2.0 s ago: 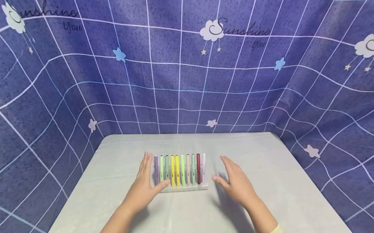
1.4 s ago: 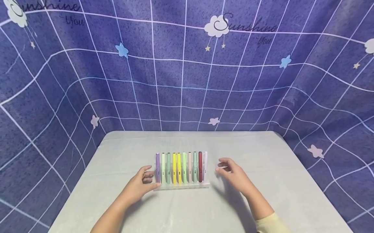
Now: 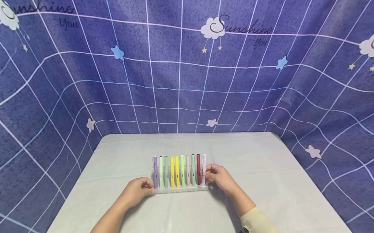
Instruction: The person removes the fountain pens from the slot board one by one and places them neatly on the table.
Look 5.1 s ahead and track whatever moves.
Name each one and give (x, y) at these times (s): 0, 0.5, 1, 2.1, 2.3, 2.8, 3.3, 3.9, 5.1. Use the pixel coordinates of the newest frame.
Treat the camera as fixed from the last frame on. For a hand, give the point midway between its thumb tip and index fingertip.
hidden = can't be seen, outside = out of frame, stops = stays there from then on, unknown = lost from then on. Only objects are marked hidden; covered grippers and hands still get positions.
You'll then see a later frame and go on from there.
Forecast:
pale lavender fountain pen: (204, 170) (213, 165) (213, 177) (211, 179) stops
dark red fountain pen: (199, 170) (199, 170) (199, 170) (199, 170) (199, 170) (199, 169) (199, 169) (205, 171) (216, 178)
right hand: (199, 173) (208, 167) (208, 178) (207, 175) (204, 170) (195, 173) (195, 173) (200, 174) (213, 181)

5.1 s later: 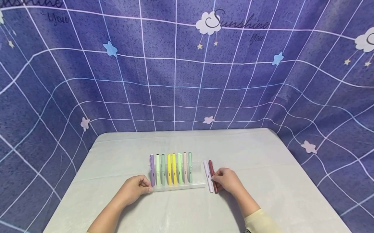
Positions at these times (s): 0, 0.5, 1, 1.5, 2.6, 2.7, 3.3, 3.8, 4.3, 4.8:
dark red fountain pen: (213, 177) (213, 176) (209, 166) stops
sage green fountain pen: (191, 167) (191, 167) (191, 167) (191, 167) (192, 166) (192, 165) (198, 169) (209, 167) (219, 171) (219, 177)
right hand: (210, 179) (210, 178) (210, 170) (190, 171) (187, 171) (188, 170) (193, 171) (205, 169) (215, 171) (216, 177)

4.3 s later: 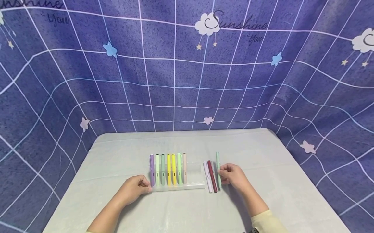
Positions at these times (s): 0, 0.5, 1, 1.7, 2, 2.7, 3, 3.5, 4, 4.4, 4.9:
pale pink fountain pen: (185, 168) (185, 168) (185, 168) (185, 168) (185, 168) (185, 169) (186, 167) (190, 170) (198, 170) (206, 169) (216, 169)
right hand: (215, 171) (216, 177) (216, 177) (206, 167) (189, 170) (181, 174) (182, 172) (185, 173) (195, 173) (202, 173) (211, 172)

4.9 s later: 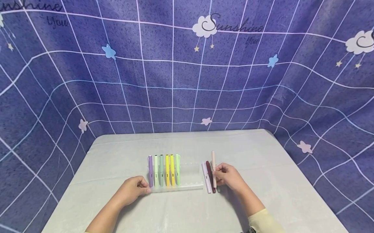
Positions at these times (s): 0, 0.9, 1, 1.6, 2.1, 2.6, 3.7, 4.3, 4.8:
pale pink fountain pen: (214, 170) (221, 176) stops
light lime green fountain pen: (178, 170) (178, 170) (178, 170) (178, 170) (178, 170) (178, 170) (180, 168) (188, 170) (197, 170)
right hand: (210, 173) (218, 179) (218, 179) (217, 175) (194, 172) (177, 173) (175, 172) (184, 174) (192, 173)

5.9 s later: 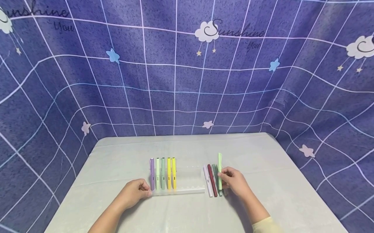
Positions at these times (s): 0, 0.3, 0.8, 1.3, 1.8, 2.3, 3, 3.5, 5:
light lime green fountain pen: (220, 172) (228, 175) (228, 179) stops
yellow fountain pen: (174, 173) (174, 173) (174, 173) (174, 173) (174, 173) (174, 173) (174, 173) (175, 171) (190, 171)
right hand: (215, 174) (223, 178) (224, 182) (224, 181) (221, 172) (186, 174) (170, 180) (171, 178) (186, 177)

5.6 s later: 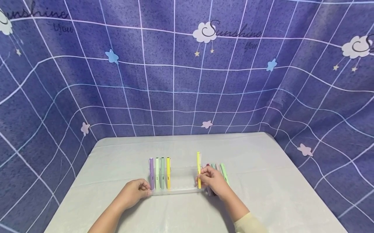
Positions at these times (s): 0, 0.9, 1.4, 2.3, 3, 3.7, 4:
yellow fountain pen: (199, 170) (223, 168) (231, 171) (231, 178) (231, 178) (230, 175) (230, 174)
right hand: (195, 175) (219, 173) (227, 176) (228, 181) (227, 179) (209, 167) (191, 171)

